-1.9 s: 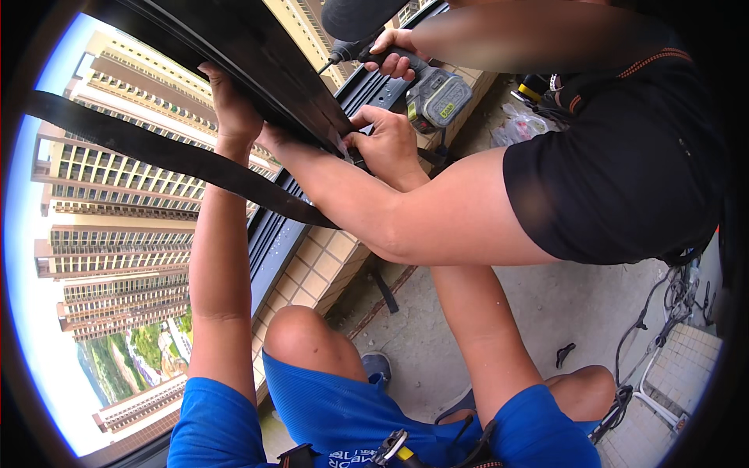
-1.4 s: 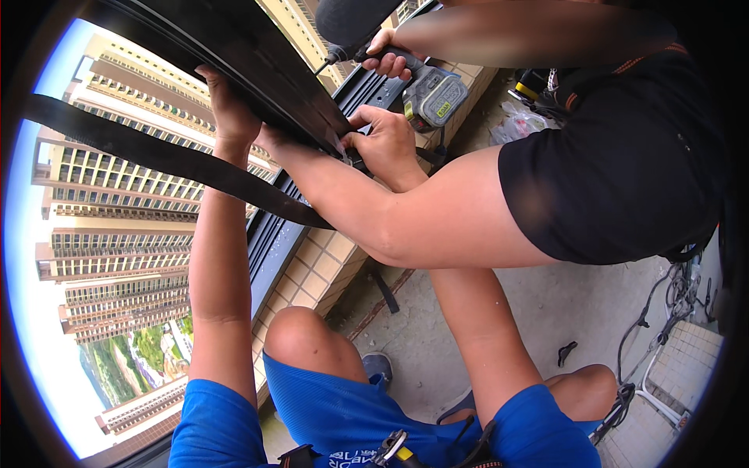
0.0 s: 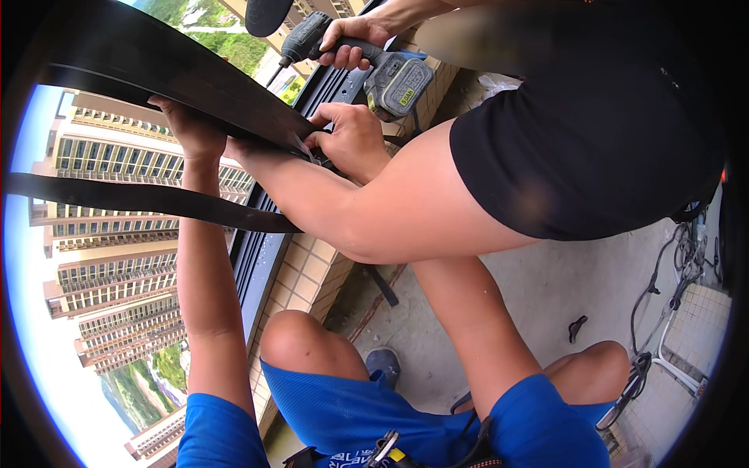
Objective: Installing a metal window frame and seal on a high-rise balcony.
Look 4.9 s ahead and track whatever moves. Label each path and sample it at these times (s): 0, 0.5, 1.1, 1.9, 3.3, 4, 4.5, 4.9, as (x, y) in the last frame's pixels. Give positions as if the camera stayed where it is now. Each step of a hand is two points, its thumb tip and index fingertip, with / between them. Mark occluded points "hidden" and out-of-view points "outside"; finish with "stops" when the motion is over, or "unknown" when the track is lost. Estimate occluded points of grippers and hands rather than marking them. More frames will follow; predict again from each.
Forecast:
black webbing strap: (181, 204) (181, 204) (181, 204) (163, 236) (155, 391) (171, 394) (185, 389) (200, 381)
left hand: (158, 92)/(217, 58) (167, 85)/(221, 56) (156, 93)/(219, 60) (180, 87)/(224, 56) (201, 447)/(209, 428) (230, 458)/(241, 429) (249, 460)/(246, 434) (261, 459)/(255, 435)
right hand: (316, 138)/(317, 126) (320, 132)/(319, 122) (319, 137)/(321, 129) (315, 263)/(287, 247) (307, 309)/(295, 278) (334, 346)/(330, 326) (343, 342)/(338, 323) (348, 338)/(343, 320)

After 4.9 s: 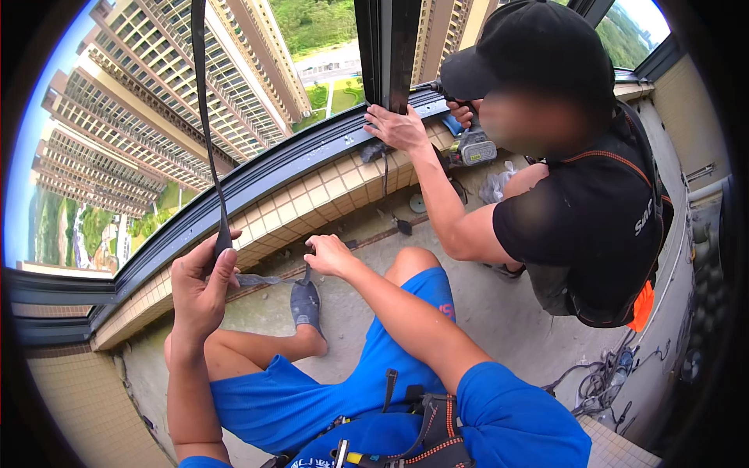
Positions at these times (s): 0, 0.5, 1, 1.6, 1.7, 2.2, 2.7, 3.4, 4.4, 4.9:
black webbing strap: (217, 181) (227, 188) (216, 183) (218, 185) (216, 186) (193, 184) (195, 171) (336, 108) outside outside
left hand: (233, 251)/(238, 235) (234, 251)/(240, 236) (233, 252)/(238, 237) (235, 250)/(241, 237) (235, 251)/(241, 238) (228, 252)/(236, 237) (227, 250)/(236, 236) (336, 179)/(331, 196) unknown
right hand: (307, 258)/(309, 245) (308, 257)/(312, 244) (306, 256)/(310, 243) (308, 255)/(312, 242) (308, 253)/(311, 241) (337, 183)/(369, 163) (355, 132)/(396, 121) (367, 135)/(399, 128) unknown

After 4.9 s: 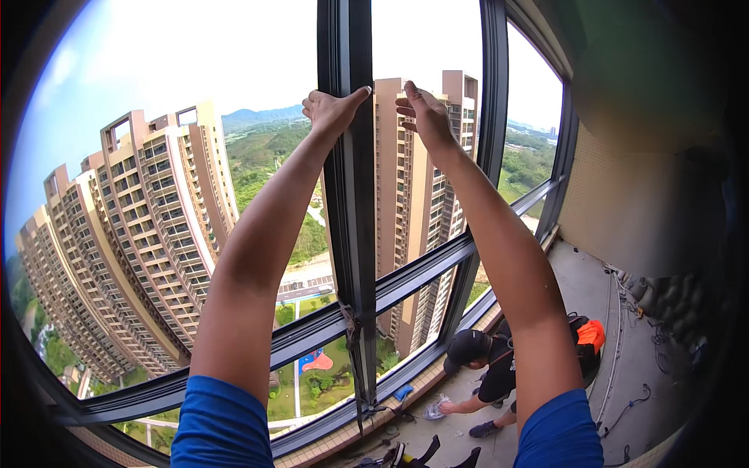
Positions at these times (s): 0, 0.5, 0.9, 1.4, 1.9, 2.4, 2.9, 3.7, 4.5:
left hand: (368, 94)/(312, 100) (367, 120)/(312, 112) (359, 127)/(311, 123) (357, 128)/(311, 121) (360, 128)/(310, 123) (360, 128)/(307, 124) (365, 127)/(312, 119) (358, 130)/(316, 117) (368, 128)/(332, 112)
right hand: (405, 85)/(401, 92) (372, 66)/(357, 79) (366, 75)/(336, 89) (356, 79)/(333, 87) (353, 80)/(334, 85) (354, 80)/(336, 85) (356, 154)/(346, 148) (350, 161)/(337, 155) (391, 189)/(375, 184)

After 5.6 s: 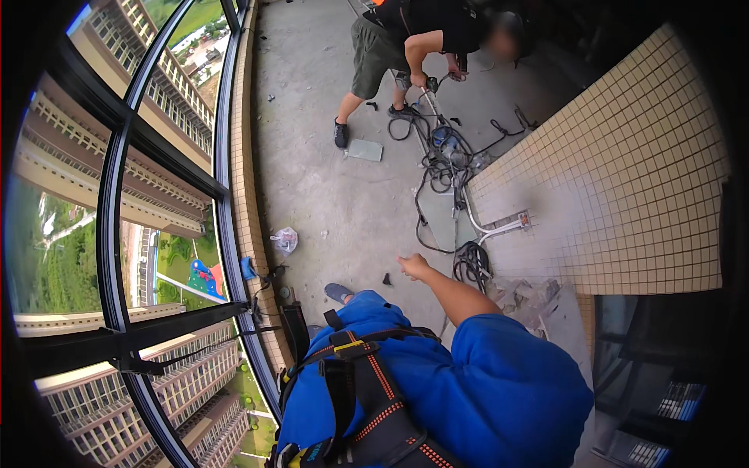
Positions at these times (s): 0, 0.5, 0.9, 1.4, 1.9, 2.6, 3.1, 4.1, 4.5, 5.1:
right hand: (395, 257)/(402, 267) (405, 248)/(409, 256) (407, 242)/(411, 249) (405, 231)/(410, 237) (391, 223)/(395, 225) (384, 232)/(390, 236) (384, 228)/(389, 231) (322, 236)/(329, 240) (340, 235)/(346, 239) (387, 233)/(389, 236)

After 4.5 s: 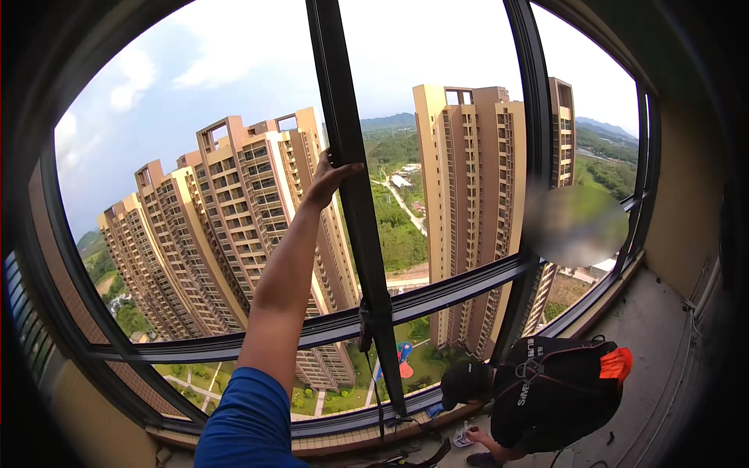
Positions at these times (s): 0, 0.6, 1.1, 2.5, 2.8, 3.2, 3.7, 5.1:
left hand: (360, 164)/(338, 146) (356, 146)/(345, 135) (357, 147)/(350, 132) (342, 142)/(336, 129) (342, 143)/(334, 128) (361, 158)/(344, 143) (362, 157)/(341, 141) (377, 159)/(351, 142)

